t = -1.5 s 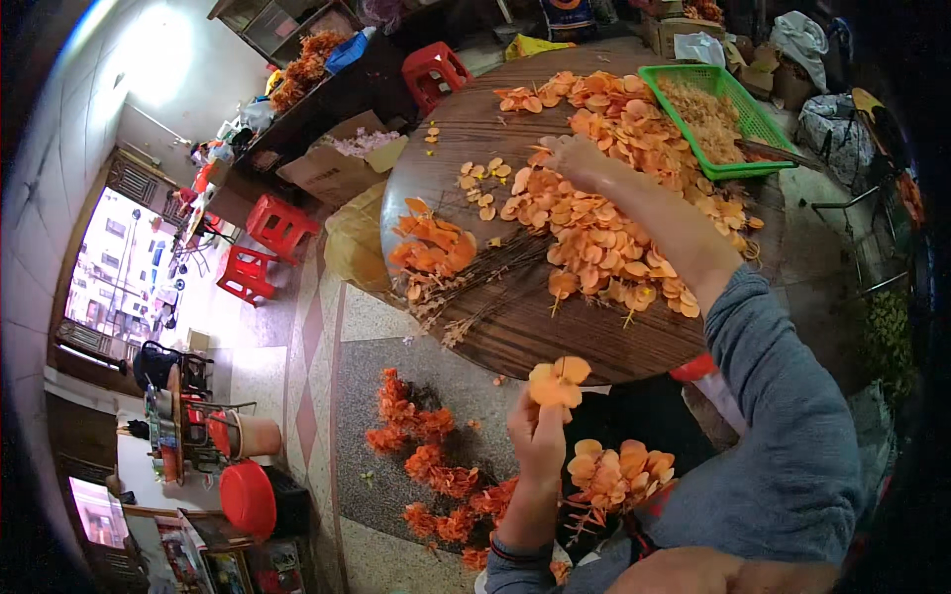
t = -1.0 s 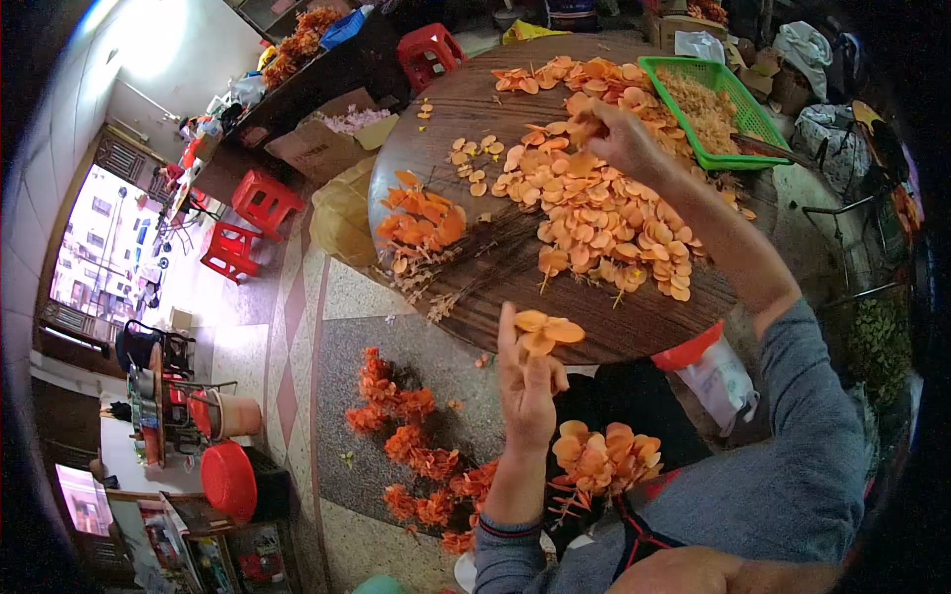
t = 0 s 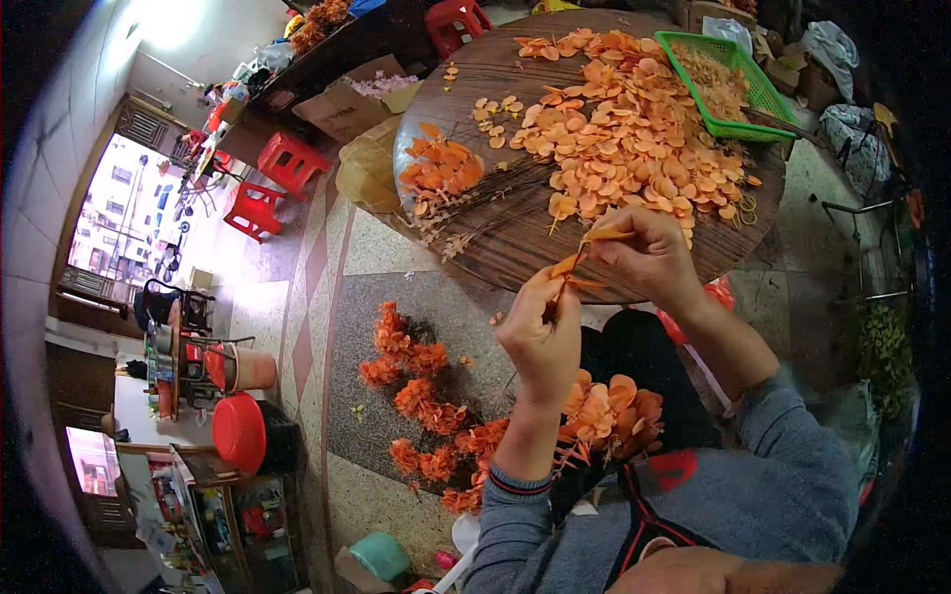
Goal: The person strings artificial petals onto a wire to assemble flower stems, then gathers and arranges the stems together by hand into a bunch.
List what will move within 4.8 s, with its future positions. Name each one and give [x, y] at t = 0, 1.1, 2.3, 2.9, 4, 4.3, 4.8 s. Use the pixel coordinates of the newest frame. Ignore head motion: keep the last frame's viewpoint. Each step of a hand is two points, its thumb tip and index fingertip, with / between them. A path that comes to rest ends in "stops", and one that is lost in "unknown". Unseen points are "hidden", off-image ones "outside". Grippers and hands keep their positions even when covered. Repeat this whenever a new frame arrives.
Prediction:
wire stem with orange petals: [566, 276] [583, 275] [579, 275] [588, 298] [607, 315] [605, 313] [616, 315]
orange petal piece: [606, 235] [602, 271] hidden hidden hidden hidden hidden
orange petal piece: hidden hidden [554, 81] [624, 275] [647, 278] [646, 284] [652, 299]
left hand: [565, 286]/[562, 272] [581, 288]/[579, 285] [579, 273]/[576, 268] [591, 282]/[597, 260] [598, 321]/[604, 300] [601, 320]/[603, 304] [615, 324]/[613, 317]
right hand: [596, 248]/[596, 238] [601, 279]/[605, 263] [567, 80]/[566, 79] [644, 277]/[639, 279] [651, 284]/[635, 277] [648, 295]/[632, 284] [657, 307]/[644, 293]

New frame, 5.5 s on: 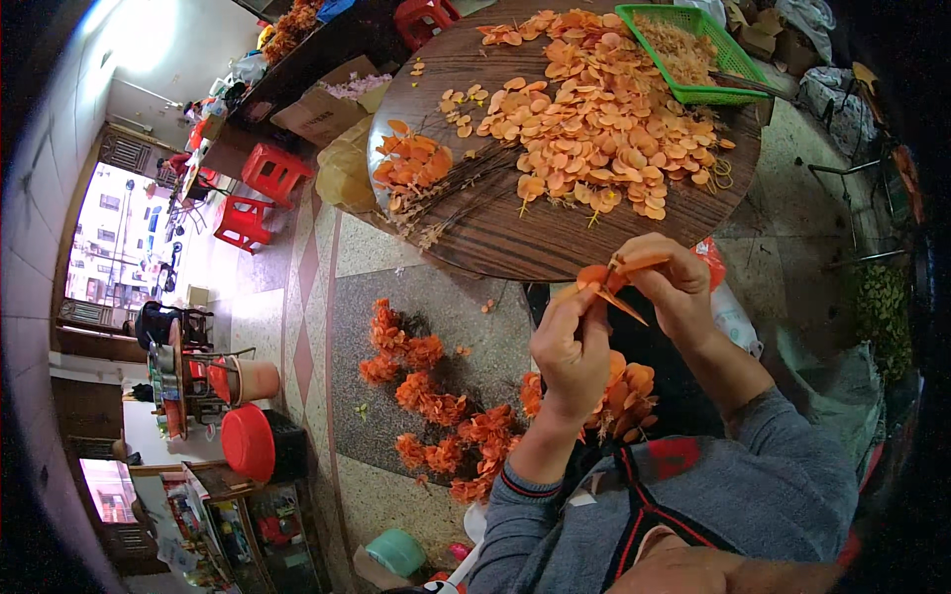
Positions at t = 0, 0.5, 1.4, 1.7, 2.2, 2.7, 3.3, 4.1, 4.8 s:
wire stem with orange petals: [599, 288] [598, 282] [610, 285] [613, 285] [633, 298] [637, 330] [632, 325] [665, 324] [623, 351]
orange petal piece: [637, 266] [636, 238] [644, 287] [636, 289] hidden hidden hidden hidden hidden
left hand: [592, 300]/[596, 286] [596, 297]/[595, 284] [603, 299]/[607, 285] [608, 293]/[612, 279] [643, 310]/[636, 290] [617, 353]/[625, 333] [615, 329]/[620, 320] [641, 420]/[652, 391] [630, 299]/[626, 285]
right hand: [636, 273]/[626, 257] [635, 248]/[625, 238] [635, 295]/[646, 283] [632, 299]/[641, 288] [659, 264]/[649, 271] [637, 280]/[638, 297] [632, 241]/[629, 259] [681, 229]/[662, 227] [635, 263]/[625, 272]

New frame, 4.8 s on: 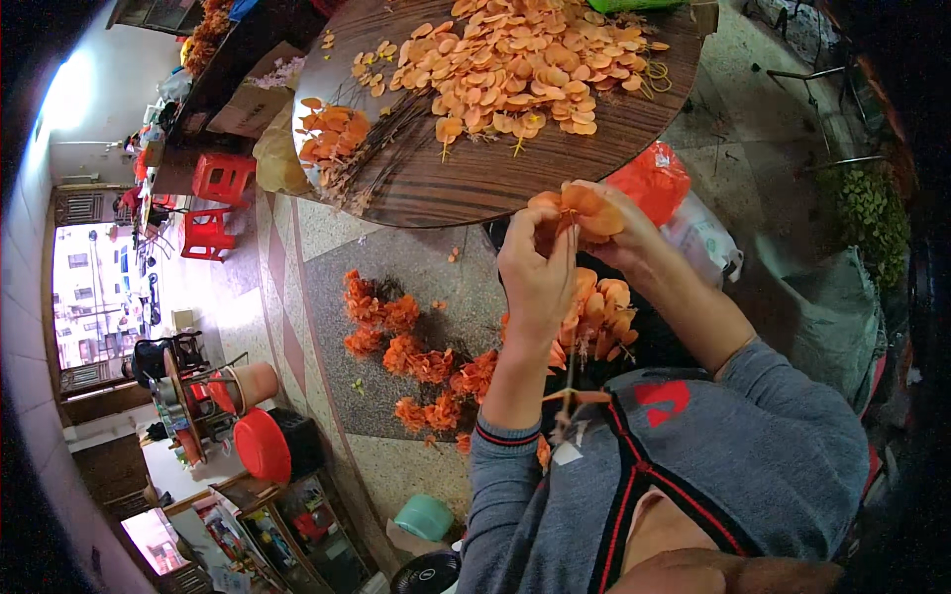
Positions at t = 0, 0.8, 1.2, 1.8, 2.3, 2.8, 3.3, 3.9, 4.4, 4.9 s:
wire stem with orange petals: [574, 282] [611, 281] [618, 286] [593, 317] [580, 317] [572, 318] [555, 340] [561, 346] [589, 326] [594, 336]
left hand: [569, 226]/[561, 211] [597, 318]/[603, 312] [606, 346]/[610, 343] [569, 258]/[561, 243] [577, 249]/[569, 234] [563, 255]/[563, 245] [536, 306]/[539, 292] [546, 308]/[546, 295] [572, 312]/[573, 308] [584, 341]/[590, 330]
right hand: [571, 185]/[562, 197] [612, 171]/[608, 188] [616, 172]/[611, 186] [592, 198]/[589, 217] [583, 204]/[583, 223] [574, 212]/[579, 235] [545, 272]/[549, 286] [552, 279]/[561, 295] [577, 237]/[579, 257] [583, 229]/[586, 250]

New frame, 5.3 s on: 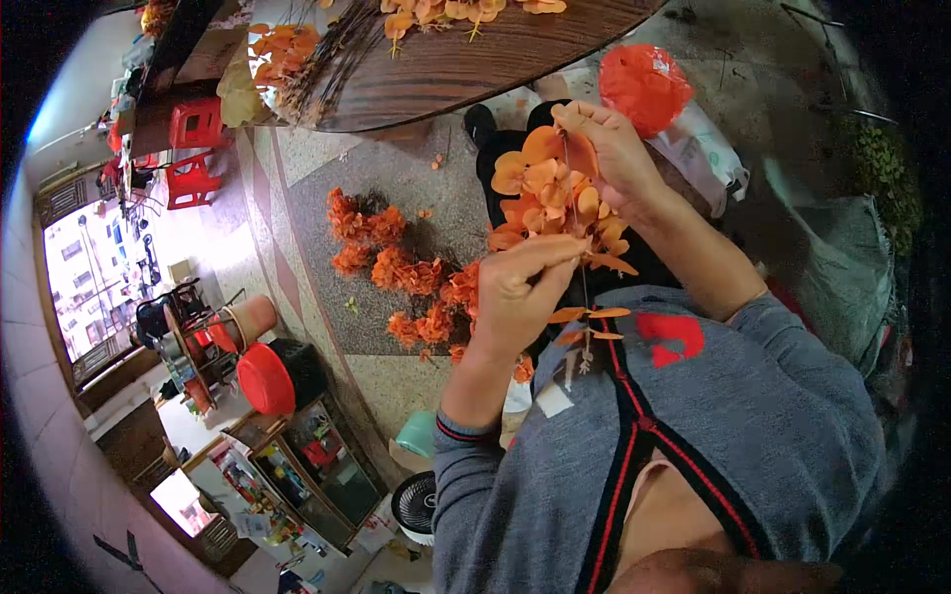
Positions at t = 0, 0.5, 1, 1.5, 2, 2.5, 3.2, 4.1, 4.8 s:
wire stem with orange petals: [580, 252] [581, 256] [537, 264] [537, 253] [552, 239] [565, 252] [454, 219] [528, 195] hidden
bunch of orange flower stems: [556, 205] [556, 205] [556, 205] [556, 205] [556, 205] [556, 205] [554, 217] [561, 253] [558, 278]
left hand: [566, 258]/[576, 245] [573, 295]/[581, 284] [516, 198]/[503, 168] [516, 192]/[516, 182] [541, 243]/[542, 235] [547, 264]/[548, 246] [482, 167]/[480, 179] [546, 209]/[541, 199] [530, 212]/[540, 216]
right hand: [558, 106]/[557, 126] [550, 115]/[550, 132] [523, 146]/[526, 162] [516, 132]/[532, 156] [539, 95]/[545, 121] [545, 89]/[551, 115] [552, 164]/[560, 154] [535, 173]/[534, 169] [535, 230]/[536, 190]

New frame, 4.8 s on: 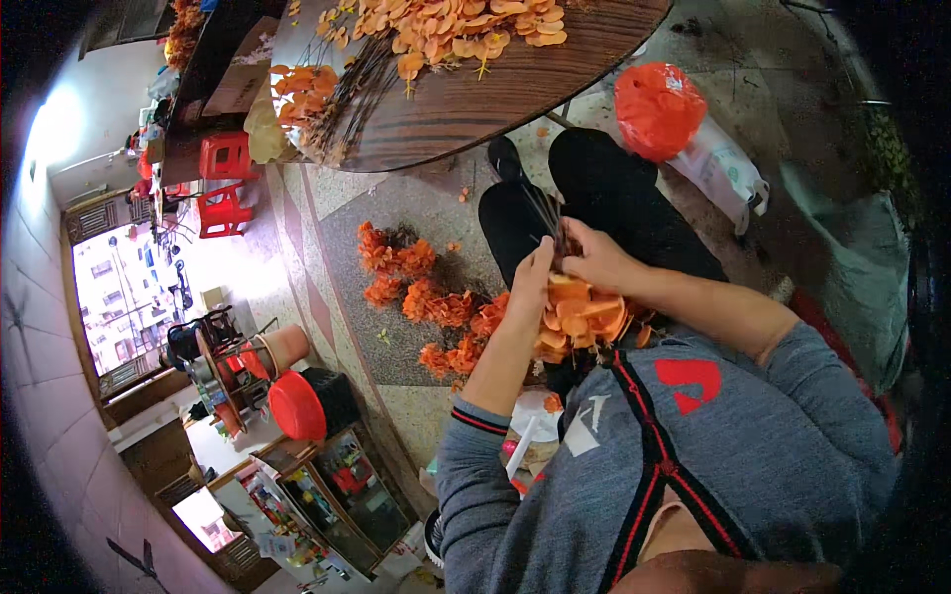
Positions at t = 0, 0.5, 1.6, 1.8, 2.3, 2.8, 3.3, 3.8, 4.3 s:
bunch of orange flower stems: [582, 309] [556, 341] [588, 339] [583, 336] [583, 333] [585, 337] [582, 344] stops
left hand: [552, 245]/[562, 248] [509, 287]/[519, 284] [546, 298]/[551, 278] [538, 295]/[545, 273] [533, 294]/[539, 272] [535, 297]/[533, 270] [532, 309]/[527, 291] [530, 304]/[529, 288] [536, 306]/[530, 282]
right hand: [557, 263]/[557, 223] [558, 310]/[539, 255] [559, 288]/[541, 270] [558, 266]/[545, 259] [555, 266]/[545, 260] [550, 285]/[557, 280] [550, 307]/[547, 294] [550, 299]/[552, 297] [552, 310]/[547, 302]

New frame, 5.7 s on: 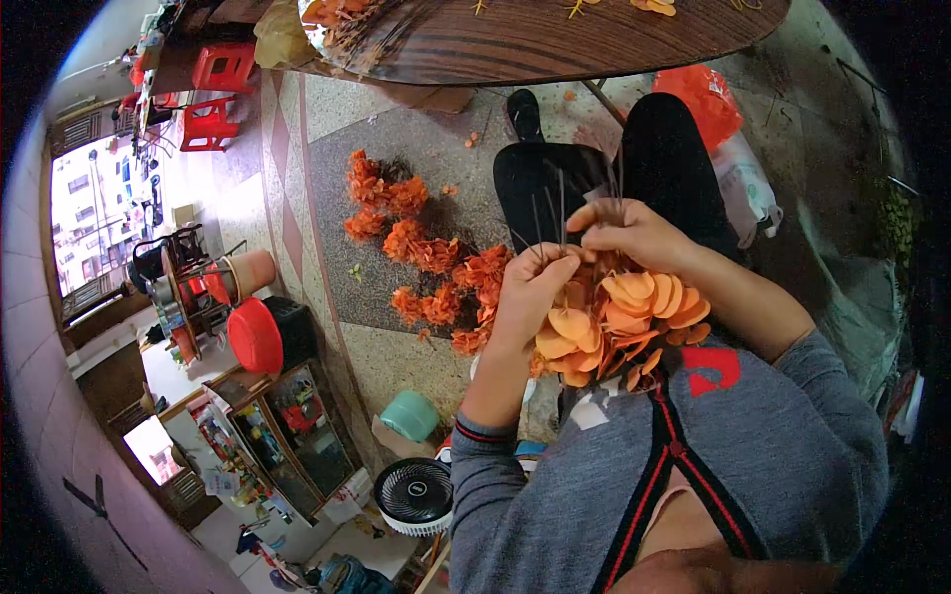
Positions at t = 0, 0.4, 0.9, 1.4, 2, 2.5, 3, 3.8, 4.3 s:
bunch of orange flower stems: [612, 315] [617, 318] [623, 331] [619, 328] [626, 332] [555, 271] [328, 165] [232, 130] [241, 110]
wire stem with orange petals: hidden hidden hidden hidden hidden hidden outside [250, 107] hidden
left hand: [573, 261]/[578, 255] [583, 262]/[589, 257] [579, 266]/[582, 260] [568, 244]/[569, 206] [626, 316]/[596, 212] [547, 233]/[551, 211] [317, 150]/[324, 138] [243, 81]/[260, 68] [258, 62]/[266, 62]
right hand: [582, 237]/[581, 235] [580, 242]/[585, 243] [599, 259]/[590, 254] [580, 288]/[574, 287] [585, 277]/[586, 278] [479, 238]/[490, 198] outside [248, 71]/[244, 42] outside

